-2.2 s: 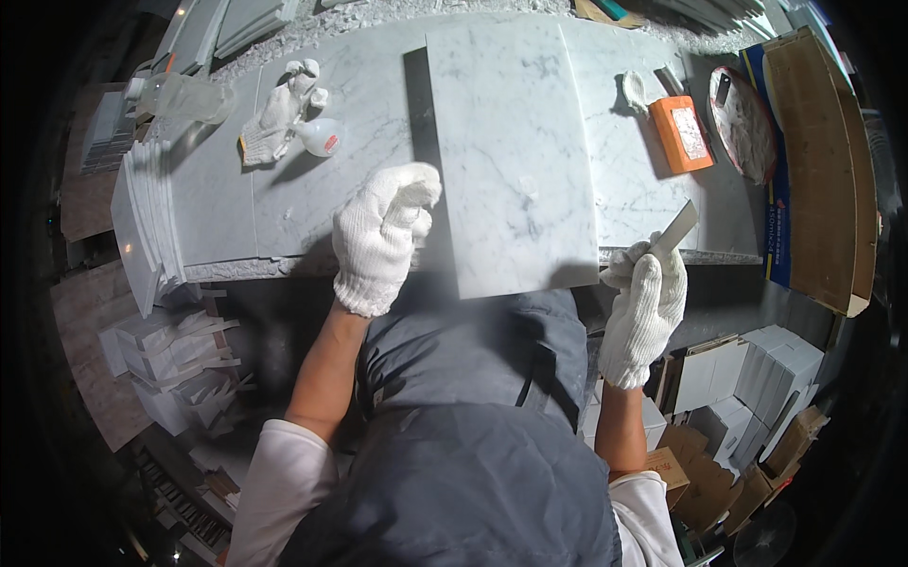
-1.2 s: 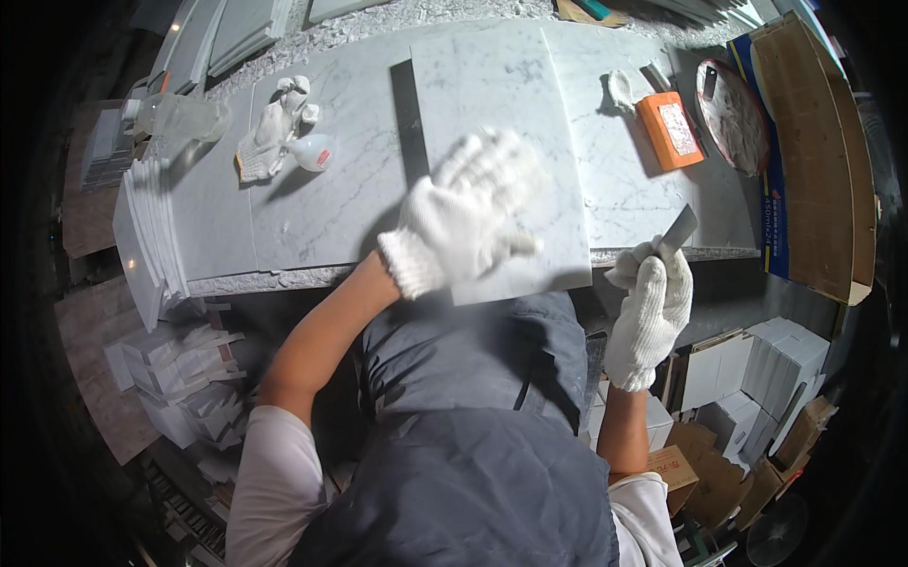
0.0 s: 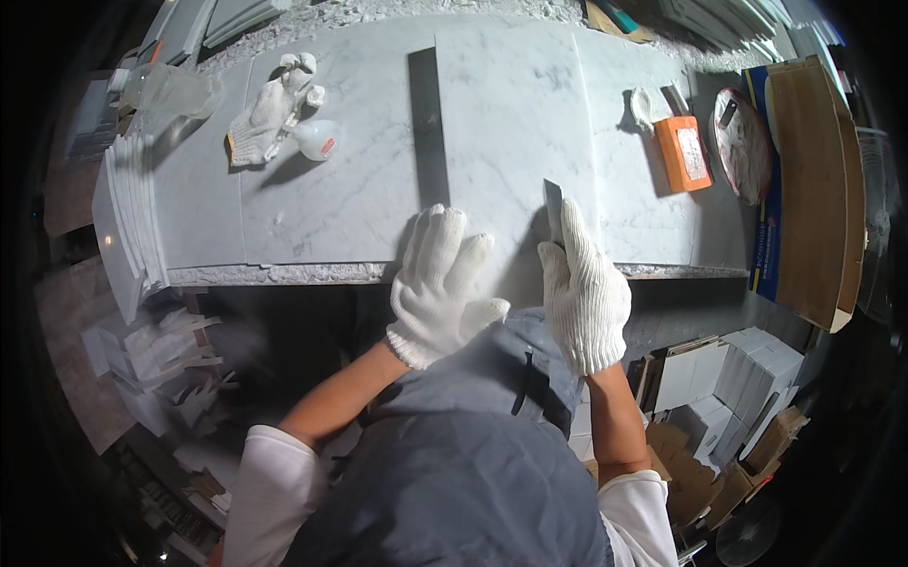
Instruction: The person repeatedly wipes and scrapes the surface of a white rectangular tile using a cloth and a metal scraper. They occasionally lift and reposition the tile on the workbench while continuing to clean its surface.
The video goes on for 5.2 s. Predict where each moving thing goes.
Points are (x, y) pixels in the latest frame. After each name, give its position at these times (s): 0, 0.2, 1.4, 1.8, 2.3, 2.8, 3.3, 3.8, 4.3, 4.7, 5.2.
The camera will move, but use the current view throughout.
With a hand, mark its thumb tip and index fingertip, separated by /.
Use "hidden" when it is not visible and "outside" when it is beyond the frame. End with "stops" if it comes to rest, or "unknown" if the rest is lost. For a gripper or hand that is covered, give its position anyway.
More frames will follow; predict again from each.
flat metal scraper blade: (555, 211) (557, 217) (567, 207) (548, 229) (546, 178) (519, 206) (508, 214) (507, 245) (514, 282) (659, 283) (670, 290)
small white cloth: (641, 109) (641, 109) (641, 109) (641, 109) (641, 109) (641, 109) (641, 109) (641, 109) (641, 109) (641, 109) (623, 81)
left hand: (505, 304)/(482, 239) (506, 305)/(477, 236) (501, 294)/(485, 237) (478, 297)/(455, 237) (460, 300)/(439, 245) (461, 305)/(436, 243) (455, 320)/(432, 248) (395, 268)/(379, 232) (521, 294)/(516, 302) (564, 208)/(548, 189) (609, 78)/(617, 75)
right hand: (553, 253)/(567, 190) (554, 254)/(569, 192) (558, 239)/(568, 193) (565, 264)/(547, 217) (581, 225)/(568, 184) (568, 236)/(537, 199) (537, 240)/(498, 204) (518, 294)/(524, 239) (525, 329)/(529, 282) (645, 312)/(643, 295) (652, 311)/(650, 297)

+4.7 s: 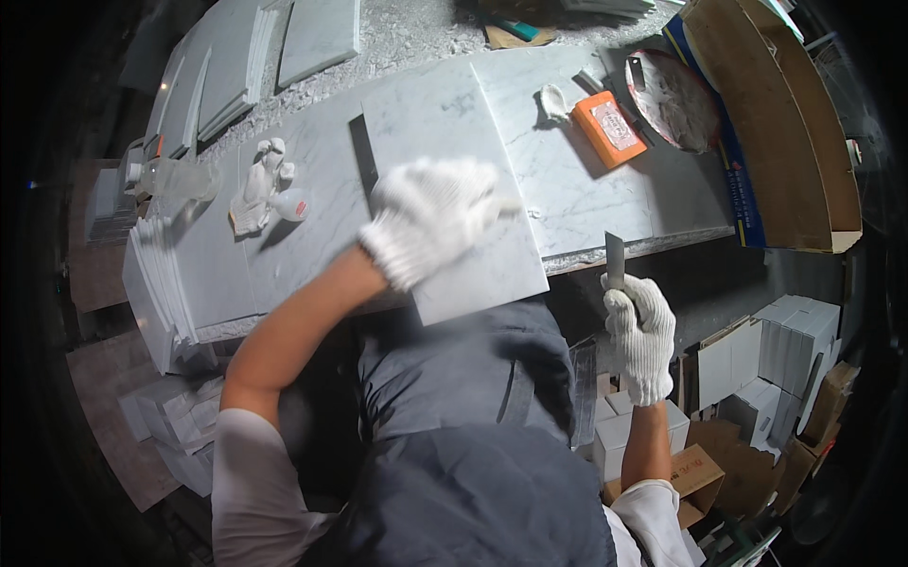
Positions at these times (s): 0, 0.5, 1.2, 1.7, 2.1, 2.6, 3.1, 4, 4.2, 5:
flat metal scraper blade: (614, 261) (637, 266) (619, 259) (648, 260) (660, 254) (707, 262) (693, 251) (671, 264) (646, 244) (560, 248)
small white cloth: (553, 103) (527, 85) (441, 185) (546, 125) (549, 219) (479, 257) (475, 258) (530, 131) (538, 142) (531, 157)
left hand: (494, 214)/(479, 202) (513, 88)/(521, 82) (448, 222)/(447, 211) (539, 126)/(540, 120) (514, 235)/(525, 212) (460, 261)/(471, 256) (456, 263)/(477, 250) (538, 163)/(534, 147) (534, 164)/(536, 158) (515, 103)/(519, 76)
right hand: (604, 292)/(605, 278) (620, 292)/(620, 280) (603, 287)/(601, 275) (627, 283)/(624, 270) (642, 277)/(635, 264) (679, 279)/(676, 262) (663, 271)/(656, 252) (644, 272)/(633, 260) (624, 266)/(614, 251) (553, 278)/(546, 264)

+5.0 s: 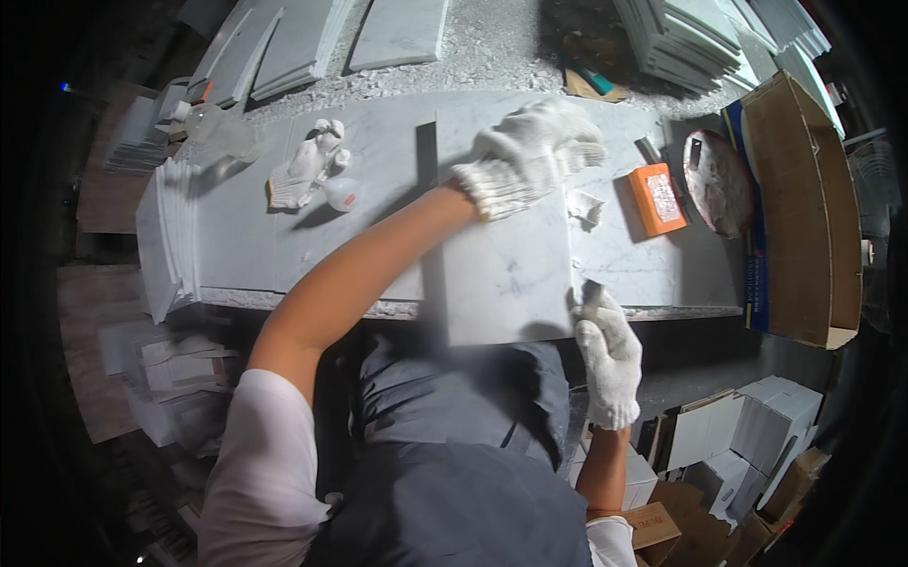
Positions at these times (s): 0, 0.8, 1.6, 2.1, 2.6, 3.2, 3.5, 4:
white rectangular marble tile: (505, 227) (474, 226) (426, 170) (294, 27) (293, 26) (297, 35) stops
flat metal scraper blade: (590, 299) (492, 336) (579, 295) (504, 256) (488, 278) stops
left hand: (588, 158)/(595, 132) (424, 280)/(407, 254) (365, 213)/(375, 191) (270, 46)/(272, 52) (271, 36)/(272, 47) (267, 50)/(265, 60) (262, 51)/(252, 59) (337, 50)/(320, 34)
right hand: (579, 325)/(575, 311) (506, 354)/(511, 342) (563, 321)/(560, 304) (500, 278)/(507, 265) (491, 284)/(498, 272) stops

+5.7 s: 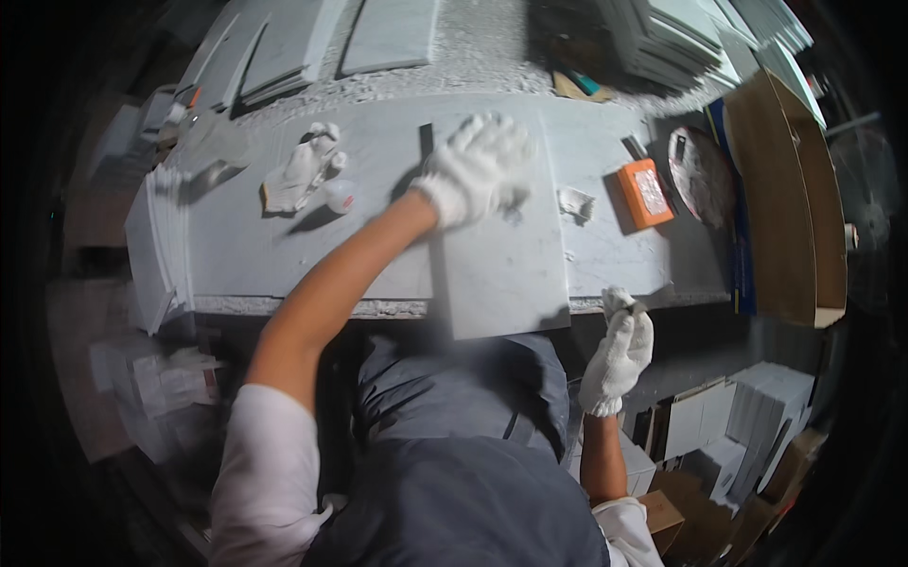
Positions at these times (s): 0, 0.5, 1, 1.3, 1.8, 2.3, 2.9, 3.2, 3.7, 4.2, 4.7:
flat metal scraper blade: (633, 308) (658, 301) (656, 311) (649, 296) (657, 316) (664, 320) (620, 308) (595, 302) (630, 282) (652, 305) (642, 297)
small white cloth: (575, 204) (575, 204) (575, 204) (575, 204) (575, 204) (575, 204) (575, 204) (575, 204) (575, 204) (591, 201) (510, 208)
left hand: (520, 204)/(534, 151) (537, 351)/(560, 296) (505, 161)/(488, 111) (522, 329)/(538, 263) (539, 372)/(564, 323) (453, 373)/(460, 364) (446, 354)/(436, 319) (449, 343)/(439, 302) (458, 313)/(454, 287) (584, 209)/(569, 187) (496, 205)/(499, 188)
right hand: (623, 316)/(619, 300) (632, 316)/(625, 302) (631, 323)/(626, 311) (623, 310)/(616, 295) (632, 327)/(629, 315) (641, 331)/(633, 320) (604, 328)/(593, 318) (585, 322)/(577, 315) (615, 304)/(609, 292) (635, 321)/(629, 308) (625, 315)/(619, 300)

